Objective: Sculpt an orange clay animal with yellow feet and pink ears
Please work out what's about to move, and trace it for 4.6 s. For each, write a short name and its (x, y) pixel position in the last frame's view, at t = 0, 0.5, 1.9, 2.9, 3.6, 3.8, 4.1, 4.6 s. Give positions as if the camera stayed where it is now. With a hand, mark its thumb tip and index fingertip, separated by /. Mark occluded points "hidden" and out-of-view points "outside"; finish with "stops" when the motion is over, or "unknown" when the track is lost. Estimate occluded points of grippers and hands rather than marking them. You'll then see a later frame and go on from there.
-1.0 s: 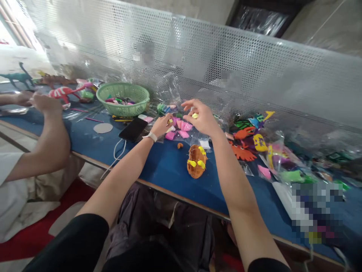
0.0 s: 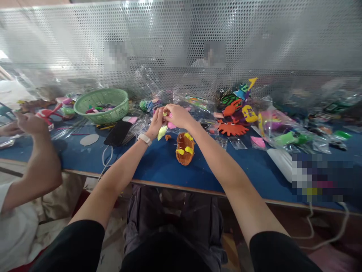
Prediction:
small pale yellow clay piece: (165, 113) hidden (164, 119) (161, 119) (161, 118) (162, 118) (162, 120) (155, 118)
left hand: (162, 108)/(168, 110) (150, 103)/(154, 111) (175, 121)/(169, 111) (173, 120)/(166, 109) (172, 118)/(166, 109) (173, 118)/(167, 108) (172, 121)/(168, 111) (158, 116)/(158, 120)
right hand: (165, 117)/(164, 113) (157, 132)/(158, 127) (168, 119)/(167, 120) (162, 125)/(162, 127) (167, 126)/(160, 119) (167, 126)/(161, 118) (165, 129)/(161, 125) (171, 115)/(171, 116)

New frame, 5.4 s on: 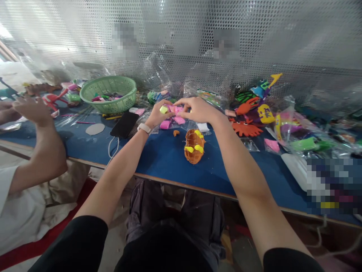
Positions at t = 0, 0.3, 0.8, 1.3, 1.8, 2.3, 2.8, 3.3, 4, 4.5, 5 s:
small pale yellow clay piece: (164, 110) (168, 111) (170, 114) (173, 115) (162, 111) (190, 109) (208, 116) (197, 124) (196, 127) (195, 129) (194, 130)
left hand: (176, 113)/(171, 107) (181, 115)/(175, 111) (181, 117)/(179, 111) (184, 121)/(180, 114) (165, 110)/(164, 116) (180, 113)/(179, 111) (192, 132)/(189, 131) (197, 130)/(193, 129) (194, 132)/(191, 124) (196, 130)/(194, 125) (193, 131)/(189, 129)
right hand: (179, 114)/(173, 107) (174, 119)/(164, 106) (173, 122)/(166, 113) (178, 121)/(170, 117) (177, 117)/(178, 115) (186, 114)/(181, 109) (202, 115)/(199, 119) (191, 128)/(191, 119) (192, 131)/(192, 126) (189, 133)/(193, 130) (189, 137)/(192, 126)

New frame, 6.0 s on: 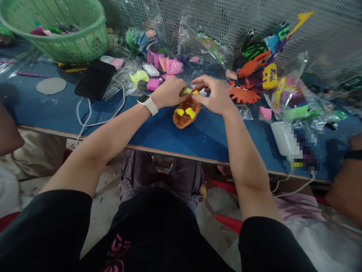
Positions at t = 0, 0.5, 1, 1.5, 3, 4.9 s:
orange clay animal body: (187, 110) (186, 109) (192, 91) (199, 81) hidden (206, 76)
small pale yellow clay piece: (187, 91) (185, 91) (180, 71) (185, 66) (186, 65) (193, 69)
left hand: (186, 97)/(183, 97) (185, 95)/(184, 96) (185, 72)/(184, 76) (202, 89)/(205, 82) (192, 68)/(190, 70) (193, 65)/(191, 74)
right hand: (186, 96)/(189, 84) (192, 102)/(192, 95) (200, 75)/(191, 83) (212, 73)/(185, 69) unknown

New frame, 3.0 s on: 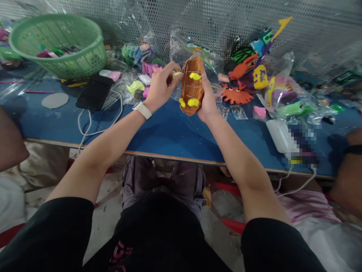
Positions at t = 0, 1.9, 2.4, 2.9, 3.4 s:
orange clay animal body: hidden (196, 82) (200, 75) (197, 76) (193, 81)
small pale yellow clay piece: (177, 74) (184, 77) (185, 74) (179, 78) (180, 86)
left hand: (183, 76)/(181, 78) (183, 74)/(183, 81) (187, 76)/(194, 71) (188, 78)/(190, 76) (178, 95)/(187, 69)

